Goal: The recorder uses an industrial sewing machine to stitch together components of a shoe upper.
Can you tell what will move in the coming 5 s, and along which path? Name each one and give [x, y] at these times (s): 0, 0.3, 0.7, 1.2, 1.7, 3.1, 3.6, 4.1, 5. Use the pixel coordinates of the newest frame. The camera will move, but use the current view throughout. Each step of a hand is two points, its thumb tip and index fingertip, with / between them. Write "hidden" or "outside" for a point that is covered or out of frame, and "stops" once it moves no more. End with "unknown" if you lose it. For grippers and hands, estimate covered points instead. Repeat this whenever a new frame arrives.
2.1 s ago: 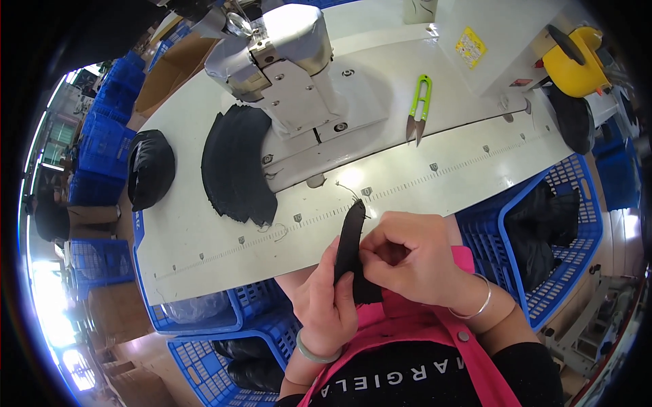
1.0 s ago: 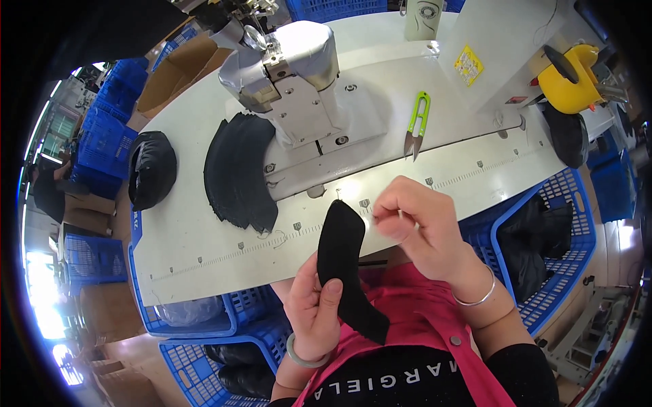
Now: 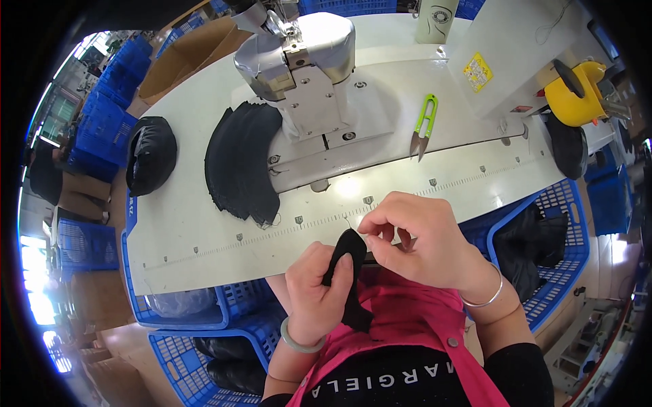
curved black fabric strip: [348, 280] [351, 279] [348, 282] [348, 289] [350, 289] [352, 289] [352, 295] [361, 277] [344, 292]
left hand: [348, 257]/[343, 268] [351, 258]/[346, 266] [352, 266]/[346, 272] [354, 272]/[345, 281] [353, 268]/[344, 278] [355, 271]/[346, 281] [354, 277]/[353, 285] [360, 276]/[355, 280] [346, 275]/[347, 280]
right hand: [378, 234]/[370, 230] [376, 242]/[373, 238] [388, 227]/[402, 226] [385, 241]/[383, 237] [385, 236]/[383, 234] [406, 216]/[411, 213] [389, 209]/[395, 206] [381, 253]/[384, 249] [396, 236]/[405, 235]

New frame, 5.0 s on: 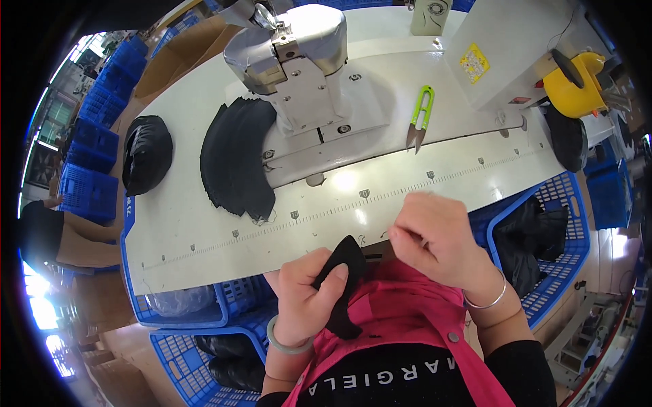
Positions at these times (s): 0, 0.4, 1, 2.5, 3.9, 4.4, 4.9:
curved black fabric strip: [341, 287] [340, 289] [338, 282] [350, 303] [351, 328] stops
left hand: [342, 269]/[344, 275] [342, 270]/[364, 258] [338, 256]/[343, 263] [336, 265]/[351, 260] [331, 296]/[329, 296] [335, 301]/[328, 295] [337, 300]/[334, 295]
right hand: [393, 230]/[402, 229] [373, 255]/[368, 246] [388, 236]/[382, 235] [383, 265]/[385, 263] [377, 315]/[373, 317] [378, 314]/[379, 313] [381, 309]/[385, 313]

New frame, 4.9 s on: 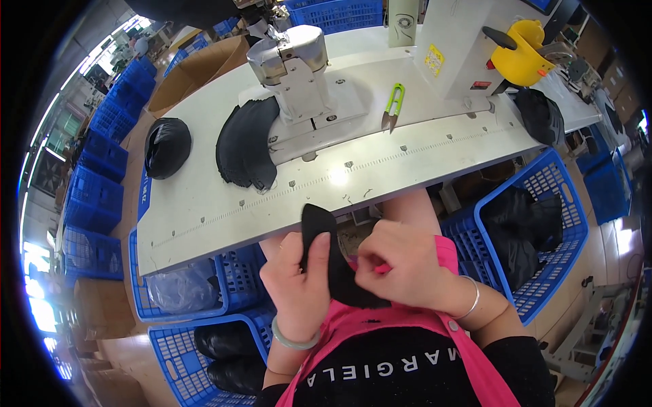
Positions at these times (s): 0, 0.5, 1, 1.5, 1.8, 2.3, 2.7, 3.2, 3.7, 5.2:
curved black fabric strip: [338, 273] [326, 281] [321, 280] [306, 270] [309, 265] [289, 259] [284, 266] stops
left hand: [321, 235]/[320, 237] [304, 238]/[325, 235] [291, 231]/[311, 237] [270, 223]/[288, 224] [308, 242]/[310, 225] [342, 265]/[337, 248] [338, 265]/[333, 248] [340, 266]/[334, 249] [339, 264]/[333, 248] [338, 257]/[331, 242]
right hand: [364, 255]/[367, 254] [347, 276]/[342, 269] [356, 291]/[350, 285] [378, 274]/[380, 278] [361, 266]/[364, 259] [377, 253]/[376, 251] [383, 253]/[383, 247] [384, 250]/[387, 248] [389, 242]/[390, 239] [382, 245]/[382, 243]

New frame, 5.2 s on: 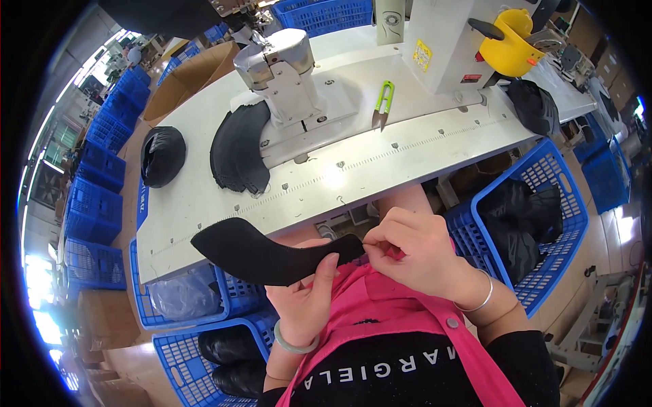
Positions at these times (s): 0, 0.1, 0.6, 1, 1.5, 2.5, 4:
curved black fabric strip: [277, 265] [274, 263] [276, 262] [268, 241] [312, 252] [314, 260] [281, 171]
left hand: [331, 257]/[324, 243] [330, 257]/[323, 243] [331, 255]/[323, 241] [310, 257]/[317, 248] [351, 280]/[356, 272] [345, 295]/[352, 288] [297, 186]/[289, 177]
right hand: [375, 244]/[375, 242] [378, 236]/[377, 232] [378, 240]/[377, 237] [385, 225]/[387, 221] [330, 208]/[330, 200] [344, 214]/[345, 208] [536, 92]/[544, 87]

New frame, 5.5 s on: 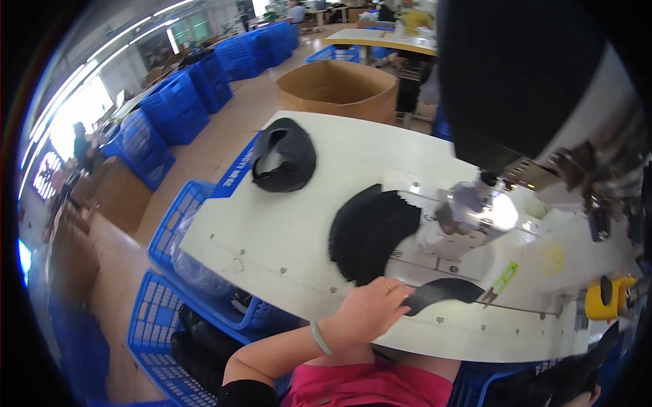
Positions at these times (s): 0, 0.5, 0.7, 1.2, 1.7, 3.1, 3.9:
black shoe upper: [555, 382] [536, 376] [525, 373] [476, 354] [511, 293] [563, 222] [556, 219]
curved black fabric strip: hidden hidden hidden hidden [366, 239] [415, 269] [419, 265]
left hand: [405, 308]/[408, 290] [403, 329]/[408, 313] [404, 328]/[409, 310] [401, 324]/[409, 305] [397, 244]/[411, 218] [441, 253]/[468, 229] [448, 247]/[467, 225]

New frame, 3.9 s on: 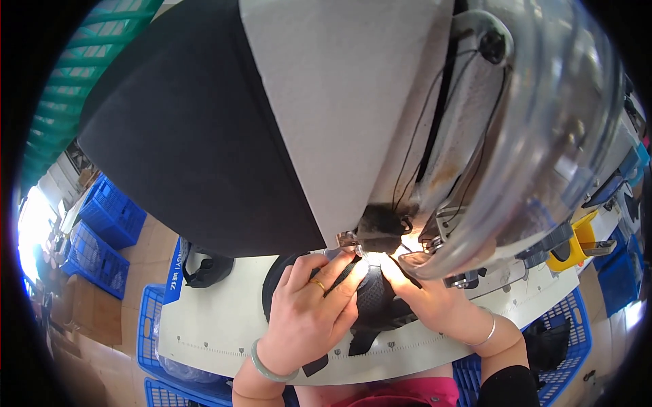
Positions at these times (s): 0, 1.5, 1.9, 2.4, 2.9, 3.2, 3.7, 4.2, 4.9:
black shoe upper: [379, 297] [383, 300] [380, 291] [380, 283] [377, 287] [380, 285] stops
curved black fabric strip: [324, 326] [328, 323] [329, 320] [327, 328] [326, 328] [329, 322] [336, 328] [341, 320] [345, 321]
left hand: [349, 297]/[358, 272] [334, 301]/[357, 278] [342, 298]/[359, 270] [338, 285]/[353, 261] [340, 291]/[355, 269] [340, 294]/[356, 268] [346, 293]/[358, 261] [326, 308]/[354, 272] [322, 291]/[352, 269]
right hand: [398, 287]/[389, 274] [404, 290]/[391, 272] [405, 278]/[388, 258] [386, 312]/[376, 272] [386, 307]/[376, 270] [382, 303]/[373, 269] [390, 297]/[375, 262] [391, 288]/[416, 289] [393, 287]/[416, 286]

